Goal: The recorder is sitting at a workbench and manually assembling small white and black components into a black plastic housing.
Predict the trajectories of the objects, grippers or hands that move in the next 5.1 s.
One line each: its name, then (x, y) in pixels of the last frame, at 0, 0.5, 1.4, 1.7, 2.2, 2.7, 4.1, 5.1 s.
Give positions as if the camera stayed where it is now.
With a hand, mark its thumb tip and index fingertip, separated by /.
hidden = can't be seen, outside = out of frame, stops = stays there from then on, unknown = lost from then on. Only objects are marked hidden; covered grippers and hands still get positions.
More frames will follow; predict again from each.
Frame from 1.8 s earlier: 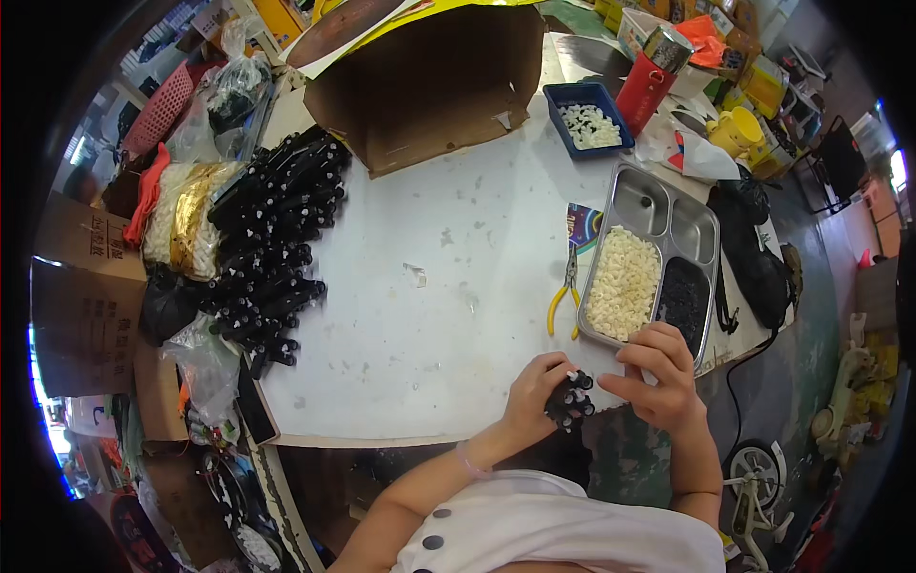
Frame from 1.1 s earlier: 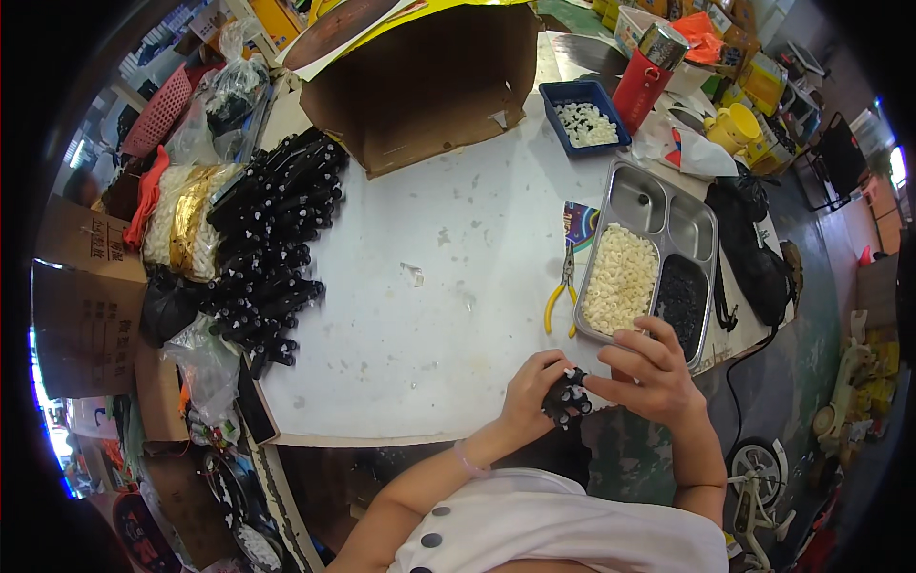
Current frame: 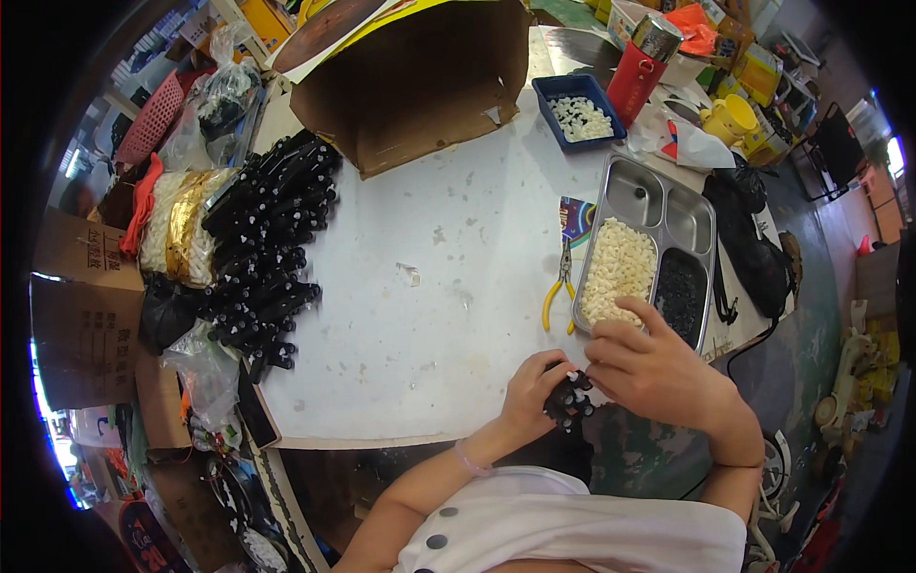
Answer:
right hand: (608, 382)/(601, 371) (614, 381)/(597, 387) (620, 373)/(596, 385) (616, 369)/(592, 379) (597, 382)/(600, 370) (606, 383)/(593, 371) (615, 368)/(594, 375) (697, 307)/(698, 300)

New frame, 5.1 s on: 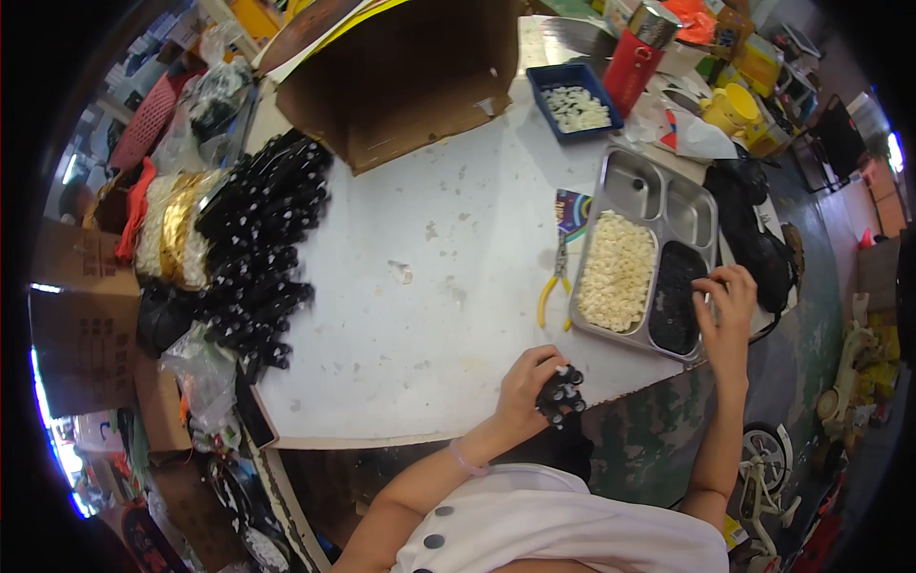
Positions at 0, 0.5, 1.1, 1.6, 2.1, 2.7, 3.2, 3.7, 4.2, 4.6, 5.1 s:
right hand: (694, 302)/(696, 294) (669, 321)/(673, 315) (602, 407)/(598, 395) (609, 411)/(595, 410) (616, 390)/(595, 405) (611, 364)/(586, 378) (620, 360)/(592, 376) (637, 347)/(620, 350) (667, 322)/(672, 315) (658, 321)/(661, 313) (656, 325)/(661, 315)

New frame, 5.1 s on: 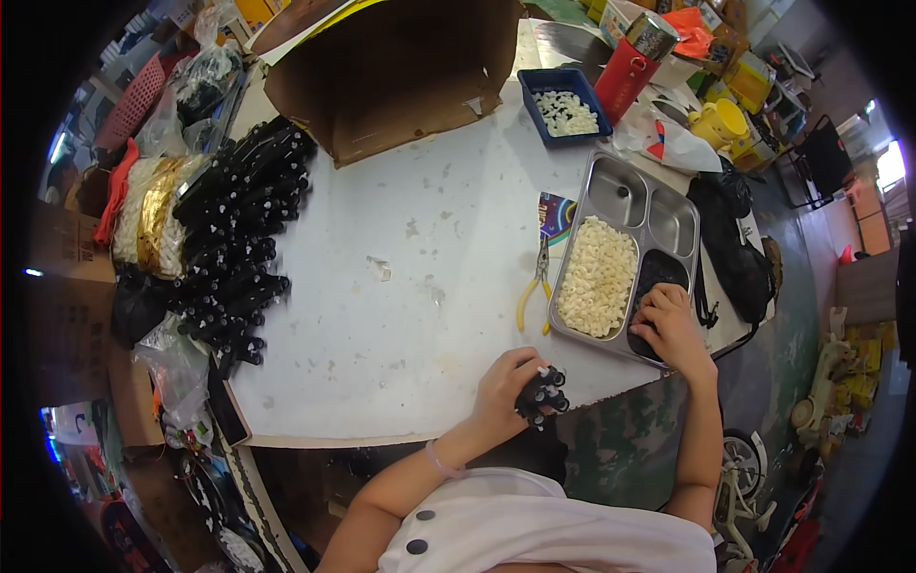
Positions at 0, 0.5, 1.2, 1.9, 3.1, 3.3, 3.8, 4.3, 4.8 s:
right hand: (638, 332)/(644, 323) (642, 335)/(649, 326) (647, 336)/(654, 328) (642, 333)/(645, 325) (573, 410)/(559, 402) (568, 410)/(558, 403) (563, 410)/(562, 401) (646, 340)/(651, 333) (638, 332)/(644, 323)

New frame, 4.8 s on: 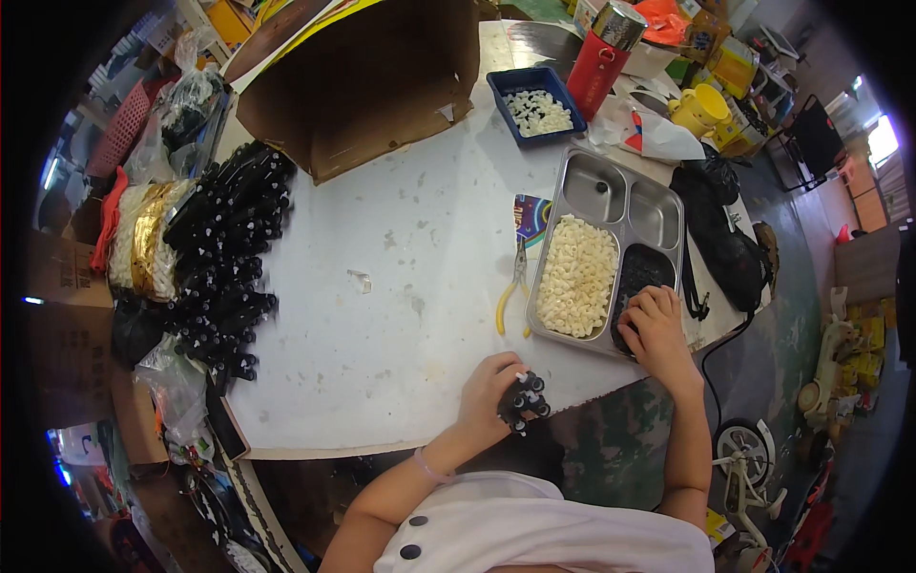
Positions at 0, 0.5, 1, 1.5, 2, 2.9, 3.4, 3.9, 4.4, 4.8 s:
right hand: (625, 329)/(630, 320) (634, 309)/(641, 303) (632, 315)/(638, 309) (546, 427)/(538, 417) (565, 430)/(548, 424) (609, 315)/(608, 306) (589, 305)/(594, 297) (566, 411)/(567, 395) (543, 410)/(556, 401) (544, 411)/(556, 404)

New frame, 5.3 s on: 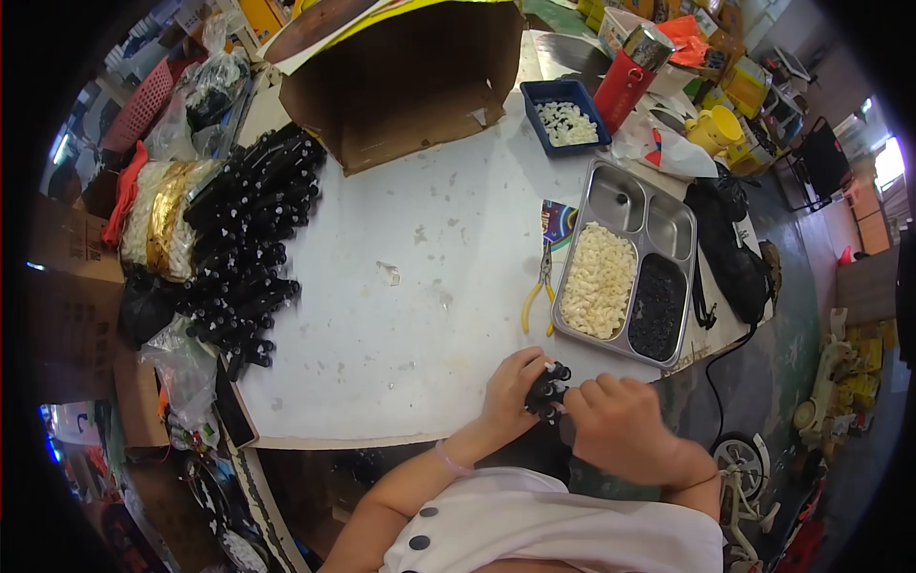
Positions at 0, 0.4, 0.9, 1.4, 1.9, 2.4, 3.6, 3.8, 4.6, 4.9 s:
bunch of black plastic housings: (548, 390) (547, 390) (551, 392) (550, 393) (552, 391) (543, 394) (500, 337) (494, 274) (519, 302) (523, 302)
left hand: (557, 399)/(549, 357) (559, 394)/(546, 357) (558, 398)/(549, 357) (559, 399)/(549, 357) (556, 400)/(552, 357) (557, 399)/(544, 357) (522, 355)/(501, 302) (514, 292)/(483, 248) (526, 316)/(515, 271) (531, 319)/(515, 270)
right hand: (576, 416)/(584, 414) (597, 285)/(604, 281) (574, 384)/(567, 367) (566, 384)/(570, 369) (579, 387)/(577, 372) (580, 384)/(576, 374) (593, 301)/(602, 295) (599, 296)/(608, 289) (511, 297)/(522, 289) (523, 298)/(533, 291)

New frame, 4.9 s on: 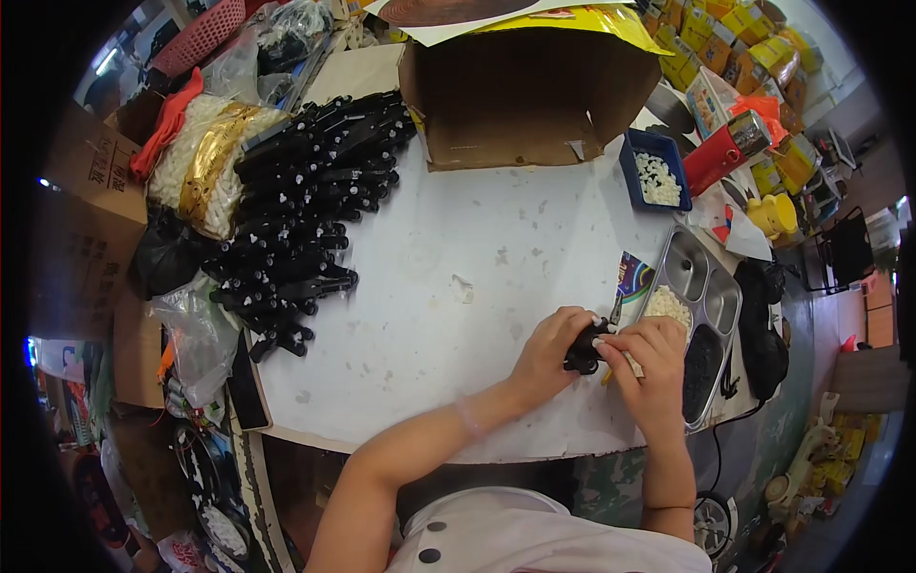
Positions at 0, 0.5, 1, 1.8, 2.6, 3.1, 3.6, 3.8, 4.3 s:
bunch of black plastic housings: (587, 345) (588, 345) (590, 345) (572, 357) (569, 407) (570, 406) (570, 408) (573, 412) (560, 285)
left hand: (586, 362)/(590, 315) (590, 364)/(593, 314) (590, 365)/(595, 315) (572, 358)/(591, 321) (572, 400)/(565, 375) (572, 408)/(569, 375) (571, 408)/(571, 378) (570, 408)/(573, 379) (526, 304)/(551, 252)
right hand: (603, 348)/(614, 344) (606, 347)/(615, 340) (611, 346)/(620, 341) (603, 374)/(604, 355) (654, 362)/(648, 364) (564, 435)/(574, 427) (589, 445)/(589, 433) (586, 456)/(588, 454) (596, 420)/(611, 423)

